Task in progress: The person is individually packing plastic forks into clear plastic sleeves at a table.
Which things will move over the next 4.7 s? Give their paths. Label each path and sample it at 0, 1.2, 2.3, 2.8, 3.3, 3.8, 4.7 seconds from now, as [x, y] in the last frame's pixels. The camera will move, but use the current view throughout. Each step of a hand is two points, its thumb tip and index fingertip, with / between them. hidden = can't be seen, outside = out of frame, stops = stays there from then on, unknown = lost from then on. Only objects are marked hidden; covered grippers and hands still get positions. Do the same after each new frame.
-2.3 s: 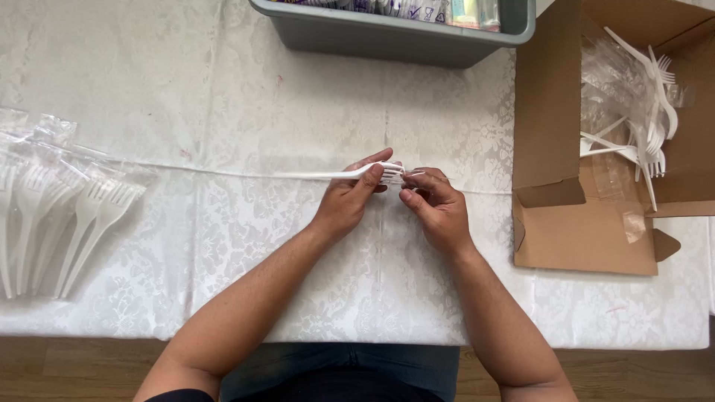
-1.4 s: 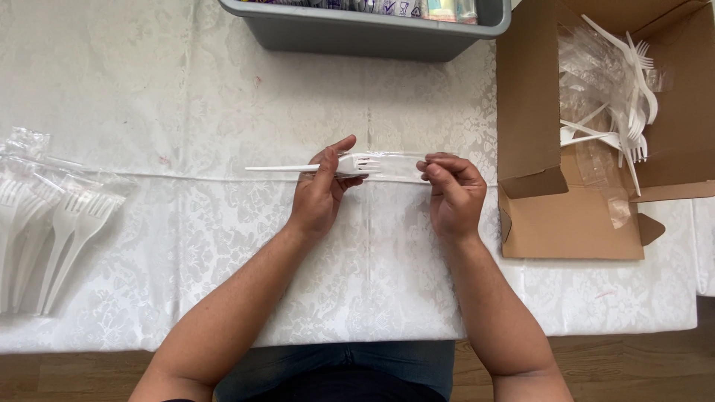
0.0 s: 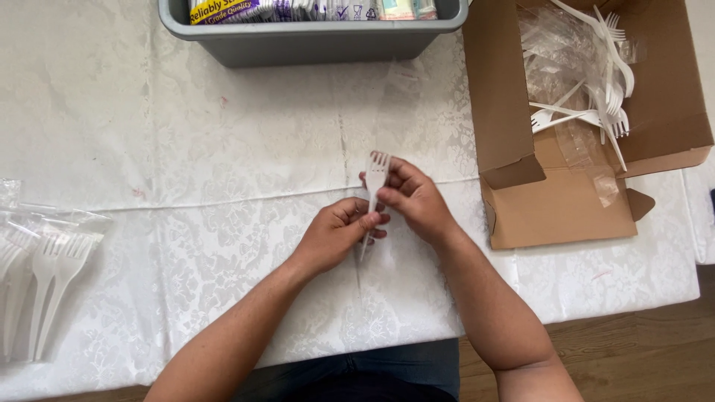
white plastic fork: [372, 199] [350, 263] [352, 258] [351, 256] [349, 271] [363, 234] [298, 205]
clear plastic sleeve: [379, 173] [354, 251] [356, 249] [355, 250] [353, 266] [364, 232] [302, 199]
left hand: [377, 214]/[382, 212] [370, 206]/[378, 214] [368, 213]/[378, 225] [370, 212]/[380, 224] [375, 230]/[385, 237] [371, 206]/[376, 215] [305, 194]/[312, 198]
right hand: [377, 195]/[374, 156] [372, 192]/[372, 178] [376, 189]/[368, 183] [387, 179]/[372, 178] [386, 220]/[384, 216] [386, 173]/[379, 177] [455, 143]/[442, 122]

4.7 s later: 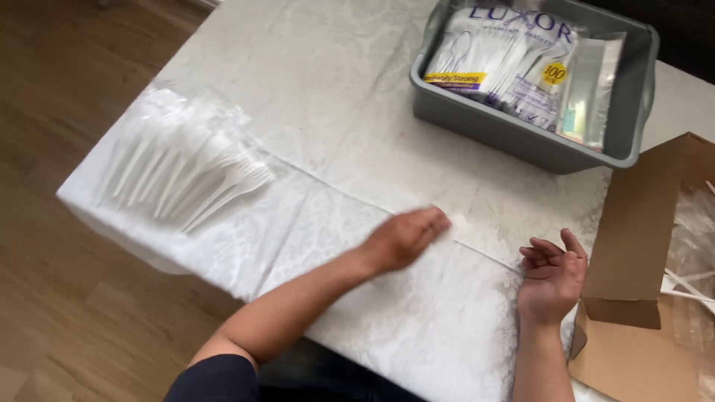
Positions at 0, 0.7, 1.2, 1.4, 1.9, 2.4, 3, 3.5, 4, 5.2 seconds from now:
white plastic fork: [430, 229] [143, 151] [134, 155] hidden hidden hidden hidden hidden hidden hidden
clear plastic sleeve: [436, 227] [147, 142] [139, 148] hidden hidden hidden hidden hidden hidden hidden
clear plastic sleeve: hidden hidden hidden hidden hidden hidden outside [544, 255] [475, 239] [420, 228]
left hand: [444, 223]/[440, 231] [146, 107]/[147, 130] [166, 107]/[159, 99] [146, 95]/[130, 83] [416, 235]/[423, 214] [443, 236]/[451, 218] [443, 235]/[451, 225] [434, 239]/[459, 230] [454, 247]/[458, 249] [415, 198]/[424, 205]
right hand: [575, 255]/[569, 233] [525, 247]/[534, 230] [512, 246]/[523, 229] [515, 246]/[523, 228] [513, 260]/[524, 251] outside outside [548, 256]/[535, 247] [473, 252]/[497, 221] [429, 263]/[431, 281]

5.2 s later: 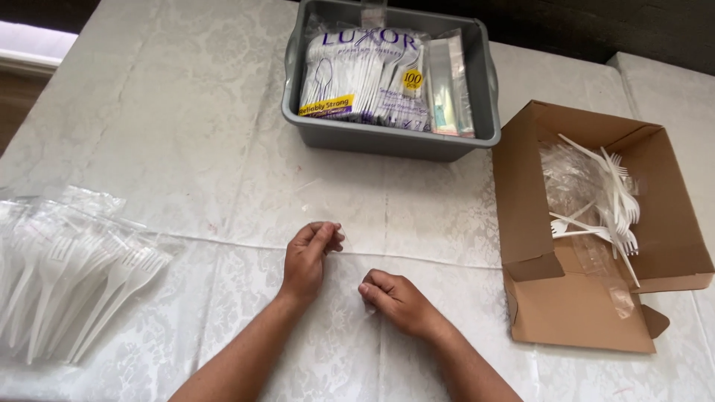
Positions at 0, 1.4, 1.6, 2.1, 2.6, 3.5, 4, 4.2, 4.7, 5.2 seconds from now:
clear plastic sleeve: [342, 255] [321, 249] [307, 228] [330, 228] [323, 244] [364, 189] [329, 217] [331, 216] [320, 224] [316, 244]
left hand: [327, 226]/[339, 230] [269, 194]/[292, 185] [258, 193]/[298, 181] [376, 260]/[396, 258] [295, 203]/[319, 203] [356, 257]/[358, 226] [352, 247]/[374, 234] [359, 254]/[382, 242] [355, 237]/[374, 245] [269, 188]/[294, 186]
right hand: [361, 286]/[369, 303] [361, 291]/[372, 308] [363, 282]/[371, 302] [365, 276]/[363, 292] [372, 283]/[378, 304] [389, 269]/[396, 284] [360, 285]/[378, 256] [368, 274]/[364, 287] [366, 273]/[368, 292] [369, 288]/[381, 310]

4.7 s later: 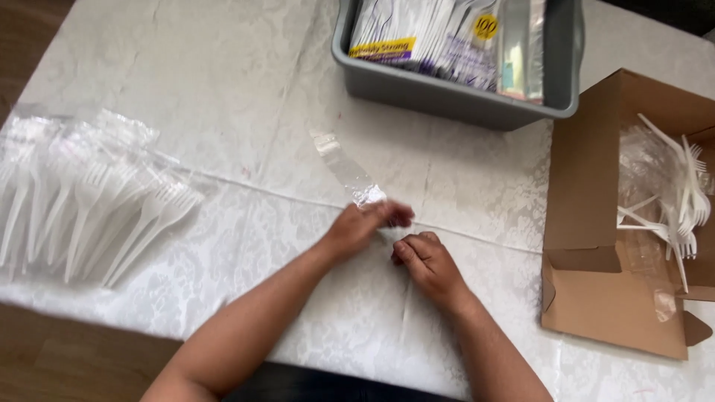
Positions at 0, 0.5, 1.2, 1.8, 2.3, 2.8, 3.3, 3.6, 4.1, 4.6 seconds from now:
clear plastic sleeve: [355, 184] [350, 205] [384, 258] [388, 261] [372, 256] [386, 269] [394, 275] [392, 284] [394, 291] [375, 297]
white plastic fork: hidden hidden hidden hidden [660, 233] [545, 203] [511, 229] [473, 219] [432, 229] [405, 267]
left hand: [392, 203]/[411, 214] [306, 139]/[332, 139] [366, 184]/[386, 189] [382, 194]/[387, 190] [386, 198]/[390, 201] [405, 230]/[403, 227] [408, 240]/[405, 238] [410, 247]/[408, 244] [416, 257]/[415, 253] [416, 257]/[417, 247]
right hand: [398, 241]/[397, 260] [400, 258]/[409, 280] [390, 271]/[394, 273] [610, 244]/[603, 240] [652, 232]/[653, 227] [530, 208]/[544, 202] [503, 233]/[516, 226] [466, 224]/[477, 217] [427, 236]/[437, 219] [424, 233]/[418, 224]

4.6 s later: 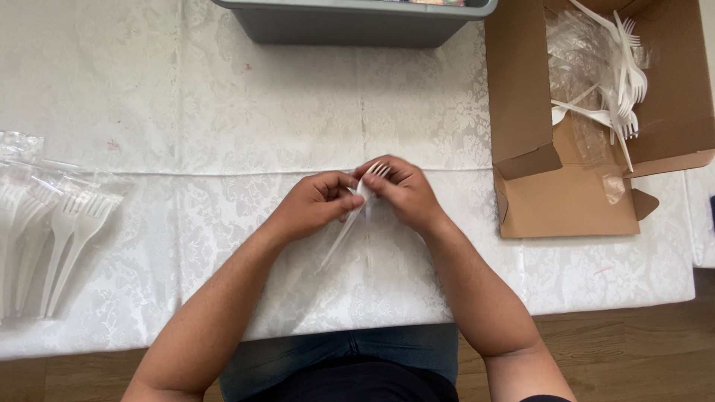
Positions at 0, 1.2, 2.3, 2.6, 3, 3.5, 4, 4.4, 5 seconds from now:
clear plastic sleeve: [330, 251] [269, 166] [288, 163] [287, 173] [298, 184] [293, 162] [360, 207] [326, 155] [329, 188]
white plastic fork: [353, 214] [326, 165] [299, 162] [283, 175] [285, 188] [261, 169] [356, 215] [339, 191] [344, 215]
left hand: [361, 201]/[361, 191] [342, 165]/[351, 148] [320, 149]/[335, 143] [341, 157]/[351, 157] [349, 162]/[357, 157] [297, 147]/[323, 132] [339, 169]/[356, 155] [342, 174]/[348, 156] [320, 148]/[337, 162]
right hand: [363, 175]/[357, 167] [367, 161]/[389, 151] [363, 172]/[363, 166] [346, 192]/[347, 171] [352, 183]/[350, 173] [410, 152]/[409, 147] [401, 152]/[394, 149] [344, 203]/[350, 169] [342, 235]/[351, 238]

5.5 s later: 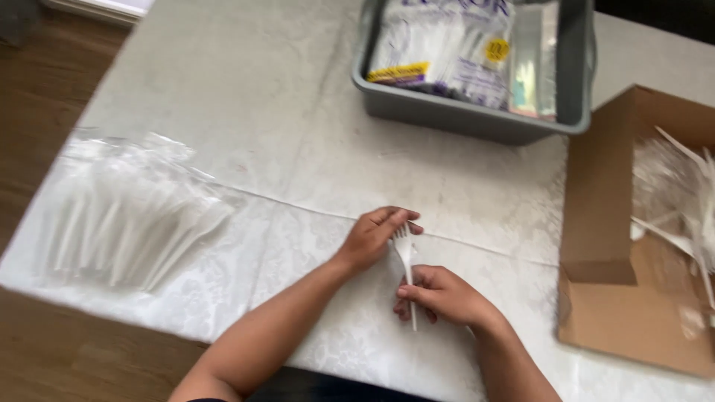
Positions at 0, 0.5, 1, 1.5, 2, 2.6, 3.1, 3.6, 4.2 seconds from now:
clear plastic sleeve: [404, 251] [401, 287] [401, 281] [399, 280] [400, 285] [401, 282] [392, 297] [408, 272] [419, 261]
white plastic fork: [409, 274] [396, 299] [393, 293] [390, 289] [395, 292] [396, 288] [386, 300] [402, 279] [414, 264]
left hand: [404, 214]/[418, 218] [427, 247]/[430, 257] [425, 243]/[432, 258] [428, 245]/[437, 251] [435, 245]/[438, 256] [433, 247]/[435, 256] [437, 263]/[439, 278] [436, 256]/[437, 266] [435, 253]/[433, 265]
right hand: [397, 288]/[402, 301] [424, 255]/[422, 230] [445, 235]/[446, 222] [458, 243]/[452, 215] [456, 225]/[435, 222] [447, 229]/[433, 225] [437, 261]/[438, 254] [458, 226]/[455, 217] [461, 225]/[455, 219]

